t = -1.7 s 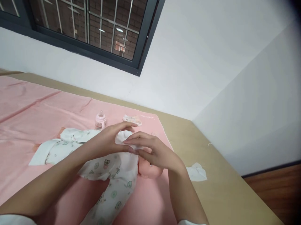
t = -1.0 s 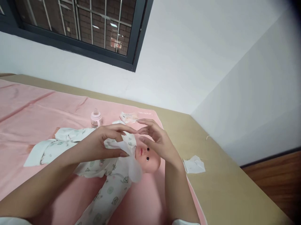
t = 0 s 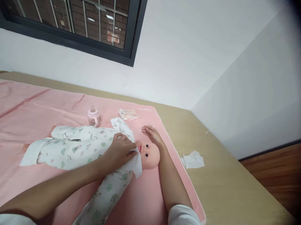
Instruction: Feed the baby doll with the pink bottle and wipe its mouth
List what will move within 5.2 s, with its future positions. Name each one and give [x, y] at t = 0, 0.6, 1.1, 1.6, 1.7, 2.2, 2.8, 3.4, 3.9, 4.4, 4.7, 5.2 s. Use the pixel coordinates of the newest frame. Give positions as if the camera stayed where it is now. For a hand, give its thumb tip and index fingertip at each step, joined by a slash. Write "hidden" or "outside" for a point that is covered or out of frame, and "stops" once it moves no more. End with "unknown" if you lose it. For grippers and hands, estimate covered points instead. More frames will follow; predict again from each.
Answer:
white tissue: [135, 161] [132, 157] [133, 155] [134, 155] [135, 156] [136, 156] [134, 161] [133, 158] [134, 156] [135, 158] [135, 156] [130, 139]
left hand: [134, 150]/[132, 154] [125, 145]/[136, 148] [125, 143]/[137, 147] [125, 144]/[138, 147] [126, 146]/[139, 150] [128, 146]/[137, 150] [135, 153]/[128, 157] [132, 147]/[132, 150] [127, 147]/[139, 145] [129, 149]/[142, 150] [129, 149]/[138, 152] [127, 138]/[136, 140]
right hand: [145, 128]/[145, 127] [145, 129]/[145, 128] [144, 129]/[144, 128] [144, 129]/[144, 128] [144, 129]/[144, 128] [144, 129]/[144, 128] [144, 129]/[144, 128] [144, 129]/[144, 128] [144, 129]/[144, 128] [144, 129]/[144, 128] [144, 129]/[144, 129] [138, 132]/[132, 127]

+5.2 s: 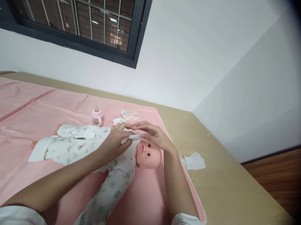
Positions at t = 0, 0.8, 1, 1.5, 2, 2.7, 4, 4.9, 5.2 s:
white tissue: [133, 138] [129, 110] [132, 109] [129, 108] [128, 113] stops
pink baby bottle: [97, 117] [97, 117] [97, 117] [98, 115] [98, 116] [98, 113] [123, 132] [115, 136] [115, 135]
clear bottle cap: hidden [147, 127] [147, 127] hidden hidden [147, 121] [135, 127] [129, 133] [129, 133]
left hand: [131, 137]/[138, 139] [93, 107]/[92, 94] [93, 115]/[90, 98] [96, 120]/[95, 104] [96, 120]/[98, 108] [101, 116]/[100, 107] [119, 140]/[130, 126] [111, 143]/[119, 132] [111, 143]/[119, 132]
right hand: [141, 132]/[135, 127] [135, 103]/[136, 101] [138, 104]/[138, 99] [133, 103]/[135, 103] unknown

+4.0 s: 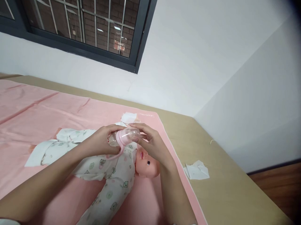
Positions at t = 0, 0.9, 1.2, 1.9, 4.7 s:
pink baby bottle: [122, 138] [114, 142] [114, 141] [120, 136] [157, 131]
clear bottle cap: [134, 134] [128, 140] [128, 141] [132, 132] [163, 125]
left hand: [118, 147]/[130, 132] [109, 150]/[118, 138] [109, 150]/[118, 138] [118, 145]/[124, 123] outside
right hand: [132, 138]/[129, 126] [124, 149]/[124, 134] [123, 150]/[124, 135] [126, 137]/[128, 122] unknown

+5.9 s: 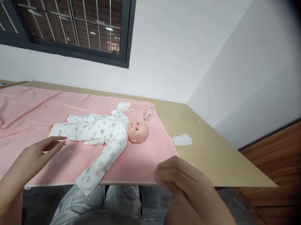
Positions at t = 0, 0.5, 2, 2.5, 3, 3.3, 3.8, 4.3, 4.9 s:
pink baby bottle: [149, 113] [149, 113] [149, 113] [149, 113] [149, 113] [149, 112] [125, 105] [119, 107] [118, 107]
clear bottle cap: [152, 106] [152, 106] [152, 106] [152, 106] [152, 106] [153, 106] [130, 97] [125, 99] [124, 99]
left hand: [67, 143]/[65, 140] [108, 130]/[102, 128] [85, 97]/[94, 98] [95, 98]/[98, 98] unknown

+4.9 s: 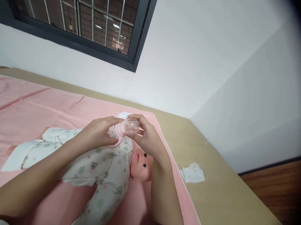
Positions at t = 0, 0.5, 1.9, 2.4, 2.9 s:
pink baby bottle: [120, 131] [120, 131] [85, 116] stops
clear bottle cap: [132, 125] [133, 125] [155, 135] [157, 133] [157, 136]
left hand: [115, 136]/[127, 124] [115, 136]/[126, 124] [84, 120]/[86, 114] [84, 121]/[86, 111] [85, 105]/[82, 91]
right hand: [125, 132]/[128, 118] [127, 131]/[130, 117] [152, 136]/[156, 129] [157, 126]/[159, 126] [163, 120]/[161, 120]

